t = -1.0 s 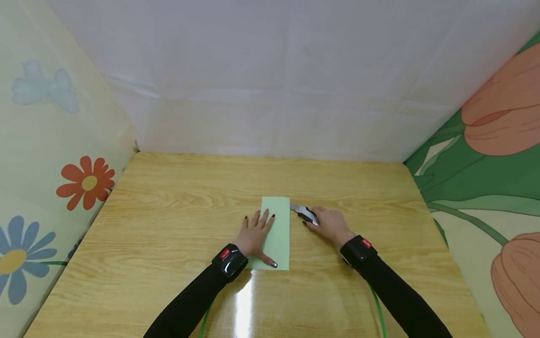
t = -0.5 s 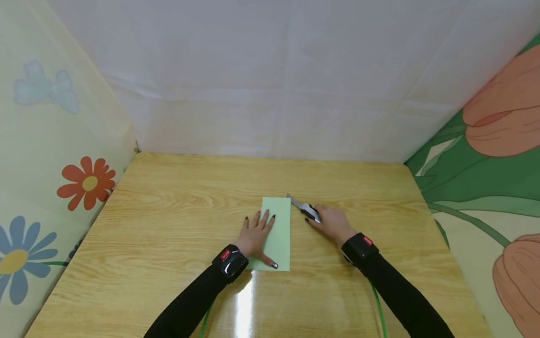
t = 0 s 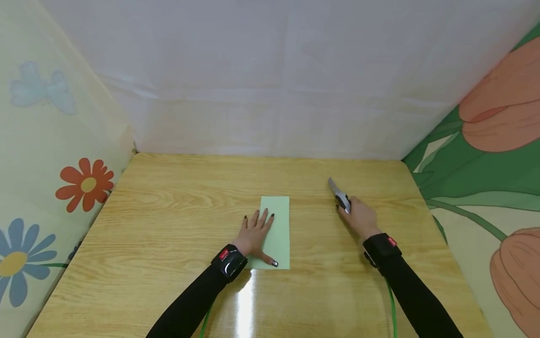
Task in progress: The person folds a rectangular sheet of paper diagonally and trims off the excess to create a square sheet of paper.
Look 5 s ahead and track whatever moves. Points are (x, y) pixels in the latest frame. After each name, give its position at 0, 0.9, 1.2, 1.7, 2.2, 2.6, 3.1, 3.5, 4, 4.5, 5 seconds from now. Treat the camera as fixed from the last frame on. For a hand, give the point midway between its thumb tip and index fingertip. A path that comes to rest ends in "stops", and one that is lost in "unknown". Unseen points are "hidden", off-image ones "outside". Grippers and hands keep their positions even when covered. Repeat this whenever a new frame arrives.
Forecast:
black and silver utility knife: (344, 204) (359, 209) (362, 213) stops
light green rectangular paper strip: (275, 230) (275, 230) (275, 230) (275, 230) (275, 230) (275, 231) (292, 224) (320, 231) stops
thin light green paper sliver: hidden hidden hidden hidden hidden hidden hidden hidden hidden (290, 213) (301, 215)
left hand: (266, 241) (267, 241) (267, 239) (247, 255) (246, 255) unknown
right hand: (337, 209) (350, 211) (307, 218) (263, 251) (264, 250) (267, 245) (290, 236) (316, 240) (312, 243) (277, 236) (288, 238)

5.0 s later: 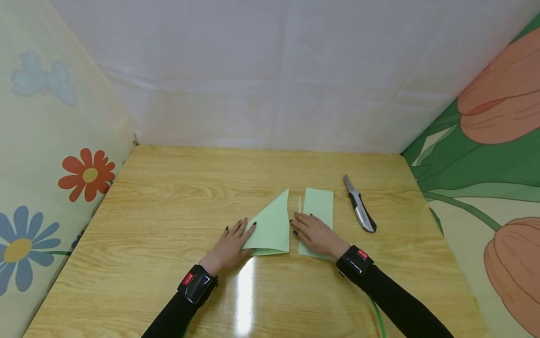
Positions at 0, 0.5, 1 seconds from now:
large light green paper sheet: (271, 229) (268, 227) (258, 224)
left hand: (245, 238) (241, 229) (222, 211)

